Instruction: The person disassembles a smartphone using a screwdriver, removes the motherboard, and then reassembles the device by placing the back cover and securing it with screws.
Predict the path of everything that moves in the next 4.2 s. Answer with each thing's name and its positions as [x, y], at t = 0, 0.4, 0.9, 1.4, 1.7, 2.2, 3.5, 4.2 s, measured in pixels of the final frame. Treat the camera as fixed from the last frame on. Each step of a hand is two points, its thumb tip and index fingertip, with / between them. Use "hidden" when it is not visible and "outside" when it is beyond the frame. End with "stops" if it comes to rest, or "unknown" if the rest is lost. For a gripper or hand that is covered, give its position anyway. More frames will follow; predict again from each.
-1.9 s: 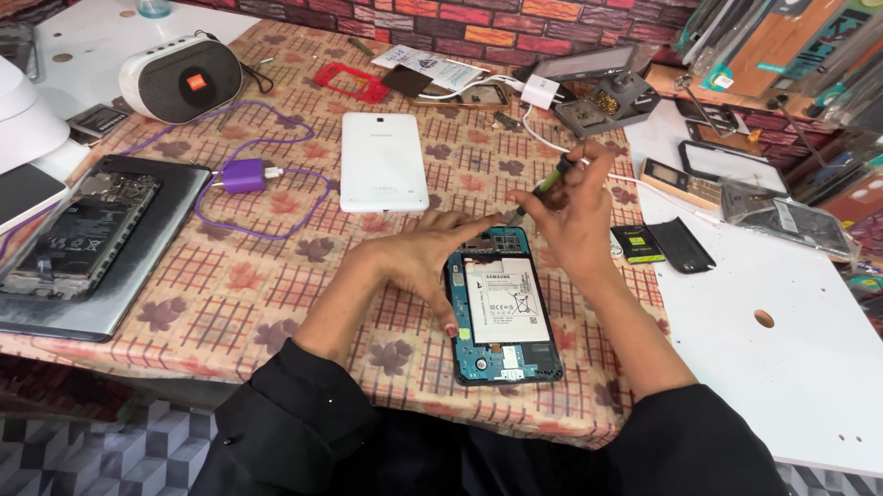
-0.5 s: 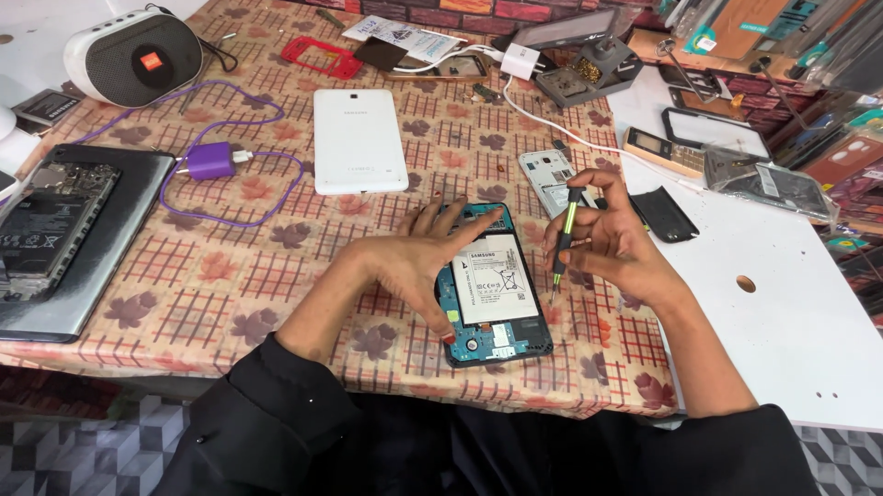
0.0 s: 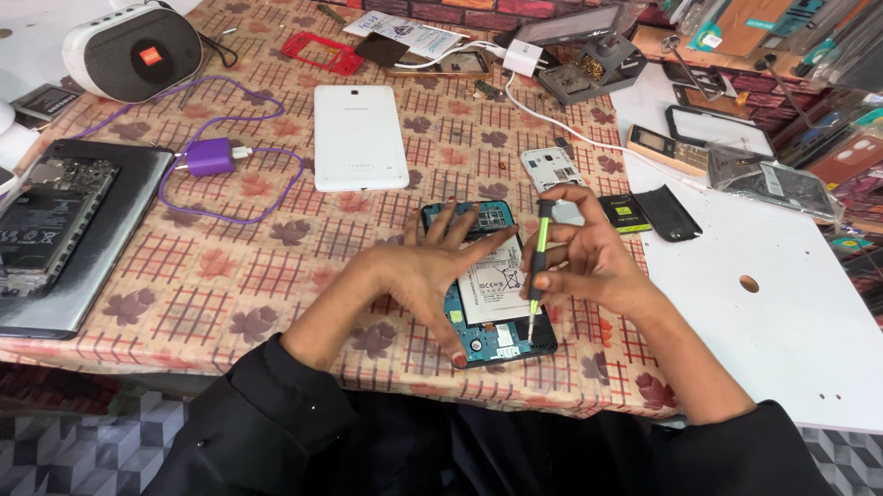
green and black precision screwdriver: [538, 265] [517, 273] [516, 273] [529, 266] [549, 246] [547, 250] [525, 280] [535, 311]
left hand: [442, 368]/[507, 230] [460, 376]/[507, 238] [462, 378]/[508, 237] [482, 366]/[524, 264] [500, 351]/[503, 322] [498, 348]/[505, 324] [456, 373]/[503, 308] [455, 374]/[518, 310]
right hand: [538, 279]/[547, 196] [515, 295]/[524, 213] [514, 296]/[522, 212] [524, 283]/[545, 196] [543, 267]/[579, 183] [539, 272]/[575, 185] [519, 308]/[538, 222] [531, 341]/[555, 285]

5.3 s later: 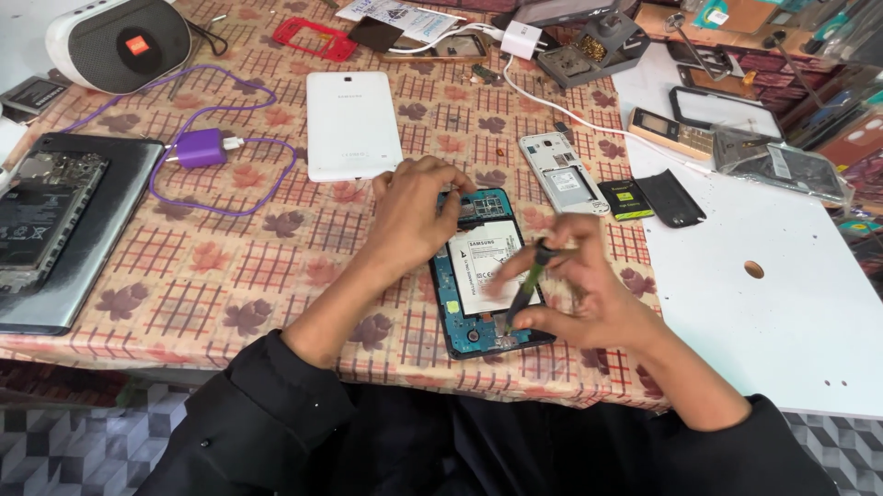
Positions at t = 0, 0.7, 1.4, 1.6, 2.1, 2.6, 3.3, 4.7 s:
green and black precision screwdriver: [528, 284] [516, 253] [519, 124] [515, 126] [510, 132] [508, 131] [510, 135] [565, 112]
left hand: [451, 202]/[464, 195] [442, 206]/[447, 194] [459, 202]/[468, 193] [457, 198]/[469, 194] [466, 198]/[472, 188] [476, 189]/[480, 182] [477, 191]/[481, 185] [487, 182]/[487, 178]
right hand: [516, 321]/[558, 255] [515, 257]/[539, 199] [515, 127]/[546, 73] [510, 131]/[543, 74] [506, 132]/[538, 77] [495, 138]/[530, 85] [498, 144]/[530, 80] [558, 103]/[618, 48]

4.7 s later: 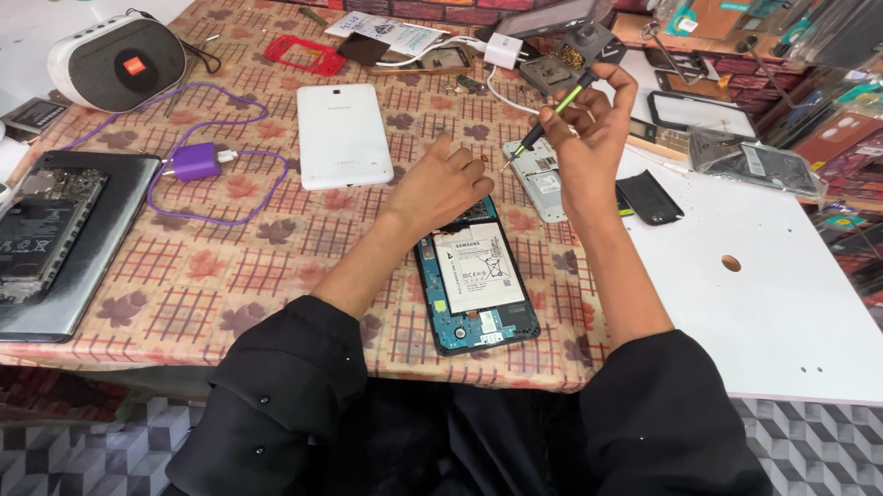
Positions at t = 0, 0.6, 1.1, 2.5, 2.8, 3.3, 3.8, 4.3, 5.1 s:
green and black precision screwdriver: [548, 118] [536, 132] [594, 113] [502, 287] [517, 325] [504, 299] [514, 295] [533, 253] [540, 228]
left hand: [476, 187]/[476, 184] [467, 180]/[452, 177] [528, 233]/[544, 222] [493, 285]/[509, 250] [499, 307]/[528, 277] [482, 321]/[512, 290] [487, 320]/[517, 279] [471, 347]/[480, 335] [467, 338]/[484, 320]
right hand: [540, 110]/[595, 56] [530, 126]/[570, 67] [589, 104]/[639, 49] [500, 325]/[512, 258] [531, 343]/[531, 323] [506, 322]/[513, 269] [520, 323]/[527, 271] [539, 262]/[576, 203] [548, 223]/[585, 155]

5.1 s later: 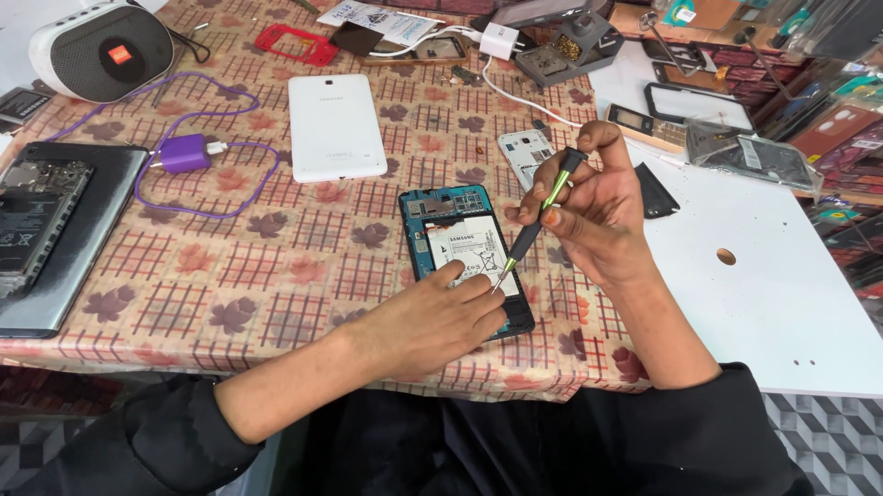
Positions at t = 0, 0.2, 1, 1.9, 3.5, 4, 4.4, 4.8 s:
green and black precision screwdriver: [535, 222] [535, 221] [579, 152] [570, 159] [555, 167] [550, 169] [545, 164] [571, 158]
left hand: [462, 332]/[479, 314] [470, 331]/[476, 313] [524, 267]/[526, 252] outside outside/[613, 469] [431, 191]/[427, 183] [419, 187]/[434, 181] [409, 185]/[422, 175]
right hand: [543, 216]/[581, 147] [543, 213]/[581, 146] [593, 145]/[640, 110] [583, 150]/[633, 113] [559, 158]/[608, 117] [541, 162]/[579, 125] [541, 180]/[571, 116] [561, 177]/[598, 108]

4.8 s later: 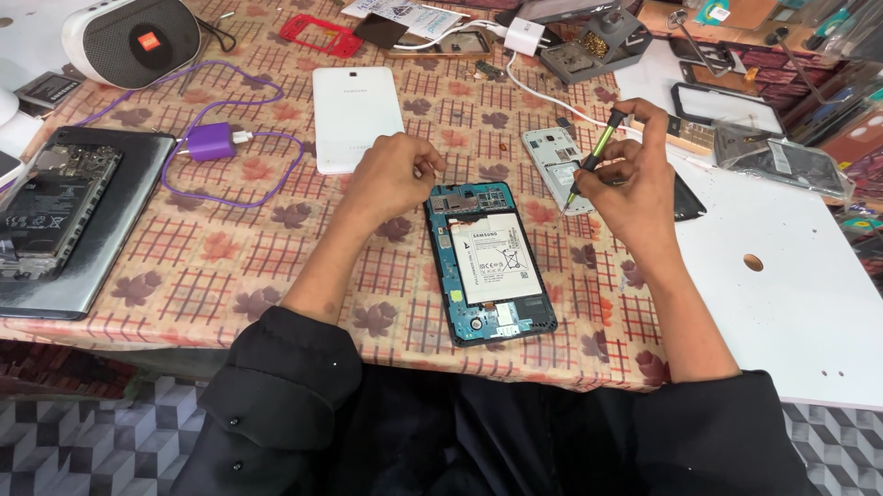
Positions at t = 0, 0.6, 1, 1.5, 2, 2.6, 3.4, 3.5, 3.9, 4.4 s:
green and black precision screwdriver: [593, 157] [591, 157] [552, 104] [528, 115] [536, 118] [531, 120] [518, 124] [518, 124] [525, 122] [532, 128]
left hand: [427, 180]/[440, 170] [426, 181]/[441, 172] [430, 180]/[447, 169] [438, 171]/[451, 159] [463, 184]/[465, 172] [471, 190]/[482, 180] stops
right hand: [582, 176]/[624, 107] [573, 175]/[620, 106] [530, 126]/[581, 47] [525, 129]/[562, 58] [530, 131]/[566, 66] [522, 137]/[559, 69] [508, 131]/[555, 68] [507, 131]/[555, 68] [517, 132]/[563, 68] [526, 138]/[566, 76]

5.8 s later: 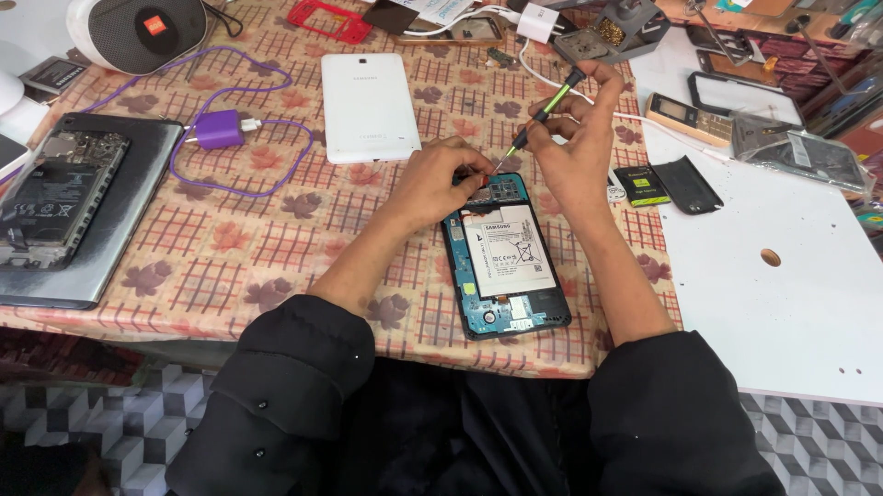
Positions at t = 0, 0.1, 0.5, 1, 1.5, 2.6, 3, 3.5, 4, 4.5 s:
green and black precision screwdriver: [539, 118] [539, 119] [542, 116] [546, 117] [542, 120] [529, 112] [527, 116] [571, 117] [604, 167] [598, 175]
left hand: [485, 182]/[492, 172] [485, 183]/[491, 173] [486, 183]/[491, 172] [486, 183]/[491, 172] [486, 183]/[491, 171] [477, 196]/[479, 180] [464, 230]/[484, 182] [446, 298]/[519, 205] [445, 320]/[529, 221] [444, 326]/[533, 231]
right hand: [535, 125]/[583, 63] [534, 125]/[583, 63] [537, 124]/[585, 62] [542, 126]/[587, 63] [536, 127]/[581, 62] [511, 122]/[552, 66] [516, 126]/[550, 72] [551, 148]/[612, 74] [590, 188]/[638, 119] [580, 192]/[632, 115]

